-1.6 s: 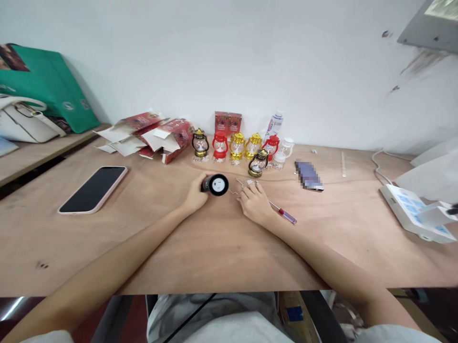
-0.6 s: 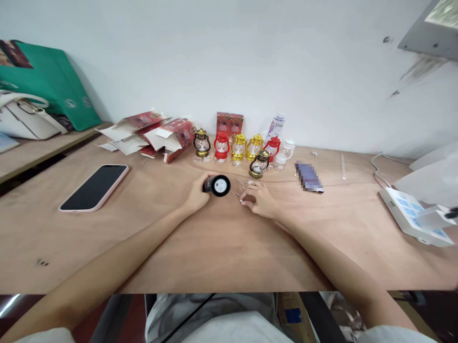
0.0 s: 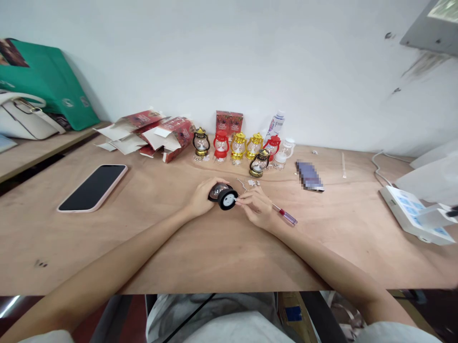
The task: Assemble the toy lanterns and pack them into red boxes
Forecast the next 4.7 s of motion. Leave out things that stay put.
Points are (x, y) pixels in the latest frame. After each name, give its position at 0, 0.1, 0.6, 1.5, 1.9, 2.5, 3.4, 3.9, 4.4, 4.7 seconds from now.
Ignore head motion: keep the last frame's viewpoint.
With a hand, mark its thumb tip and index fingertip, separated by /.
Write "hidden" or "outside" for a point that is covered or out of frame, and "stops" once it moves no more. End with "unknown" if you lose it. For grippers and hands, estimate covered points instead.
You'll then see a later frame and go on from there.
black toy lantern: (223, 195) (223, 197) (224, 198) (223, 197) (224, 197) (224, 197) (224, 199) (229, 184) (227, 194) (228, 195)
left hand: (219, 196)/(227, 186) (220, 197)/(229, 187) (222, 198)/(229, 189) (221, 197)/(229, 187) (221, 197)/(229, 187) (221, 197)/(229, 187) (225, 196)/(229, 188) (213, 185)/(217, 163) (239, 201)/(226, 180) (239, 204)/(229, 178)
right hand: (240, 202)/(238, 205) (239, 205)/(235, 206) (236, 211)/(231, 211) (238, 208)/(233, 207) (236, 207)/(234, 207) (237, 206)/(235, 207) (232, 211)/(234, 188) (229, 205)/(234, 189) (226, 217)/(229, 187) (230, 222)/(223, 192)

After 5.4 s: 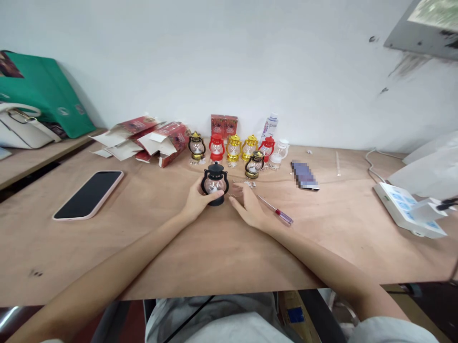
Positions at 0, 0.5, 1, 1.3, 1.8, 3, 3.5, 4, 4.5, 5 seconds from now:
black toy lantern: (215, 185) (213, 182) (211, 182) (212, 184) (213, 188) (215, 193) stops
thin wire lantern handle: hidden (230, 193) (245, 185) (245, 186) (242, 186) (240, 186) (237, 188) stops
left hand: (224, 193)/(217, 177) (221, 191)/(211, 177) (217, 187)/(209, 176) (219, 189)/(209, 180) (217, 190)/(217, 178) (217, 198)/(221, 183) (220, 199)/(224, 184) stops
right hand: (230, 200)/(230, 187) (236, 197)/(235, 197) (250, 183)/(251, 185) (251, 183)/(252, 187) (245, 186)/(244, 187) (245, 182)/(243, 185) (240, 184)/(238, 187) stops

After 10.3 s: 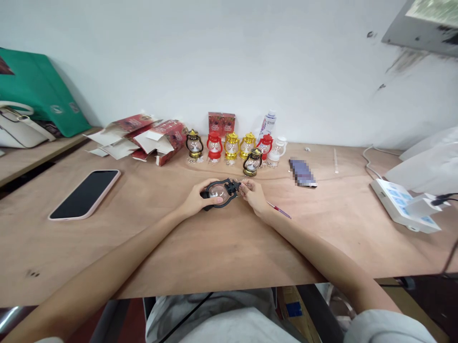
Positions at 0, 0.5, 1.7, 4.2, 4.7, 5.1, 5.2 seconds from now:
black toy lantern: (220, 192) (221, 193) (222, 193) (227, 183) stops
red cardboard box with white flaps: (161, 136) (161, 136) (161, 136) (185, 162) (189, 165) (204, 178) (202, 183)
left hand: (224, 200)/(222, 184) (225, 201)/(223, 184) (227, 201)/(223, 184) (176, 174)/(177, 167) (179, 178)/(185, 169) (185, 187)/(193, 181) (187, 184)/(191, 180)
right hand: (237, 183)/(240, 187) (238, 183)/(241, 186) (250, 176)/(247, 179) unknown

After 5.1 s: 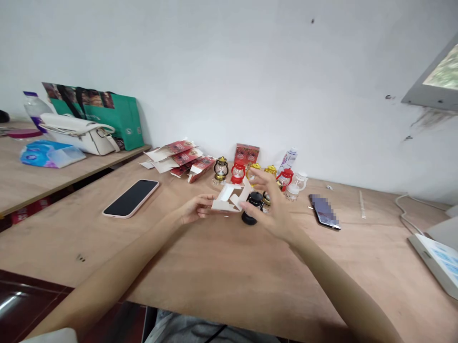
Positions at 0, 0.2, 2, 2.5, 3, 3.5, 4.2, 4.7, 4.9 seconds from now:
left hand: (213, 205)/(219, 201) (215, 203)/(218, 199) (225, 218)/(220, 205) (225, 213)/(231, 199) (222, 210)/(233, 200) (228, 214)/(223, 186) (225, 210)/(238, 199) (228, 214)/(237, 199) (230, 216)/(237, 200)
right hand: (244, 205)/(245, 180) (238, 210)/(241, 187) (237, 205)/(237, 200) (239, 206)/(231, 196) (241, 197)/(239, 192) (239, 199)/(237, 196) (243, 199)/(236, 192) stops

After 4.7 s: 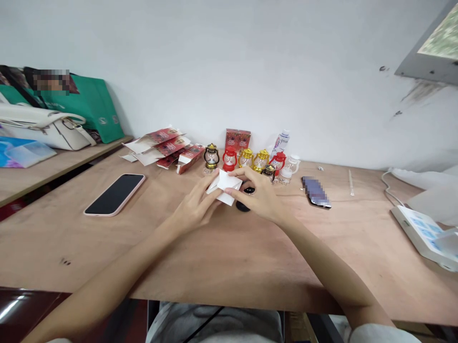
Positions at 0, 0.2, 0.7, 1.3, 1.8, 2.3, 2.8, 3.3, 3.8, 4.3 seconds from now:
red cardboard box with white flaps: (225, 188) (224, 190) (223, 192) (220, 193) (222, 192) (208, 190) (211, 193) (221, 187) (216, 189) (212, 191)
left hand: (219, 203)/(228, 188) (222, 205)/(227, 189) (220, 203)/(226, 192) (218, 201)/(225, 194) (219, 200)/(221, 195) (214, 195)/(209, 186) (210, 184)/(203, 182) (218, 202)/(214, 173) (215, 201)/(223, 185) (214, 199)/(219, 186)
right hand: (226, 190)/(228, 179) (225, 194)/(225, 180) (228, 191)/(222, 184) (225, 193)/(217, 188) (224, 192)/(217, 187) (225, 199)/(218, 193) (216, 212)/(209, 195) (225, 184)/(221, 175) (228, 188)/(226, 185) (220, 196)/(220, 186)

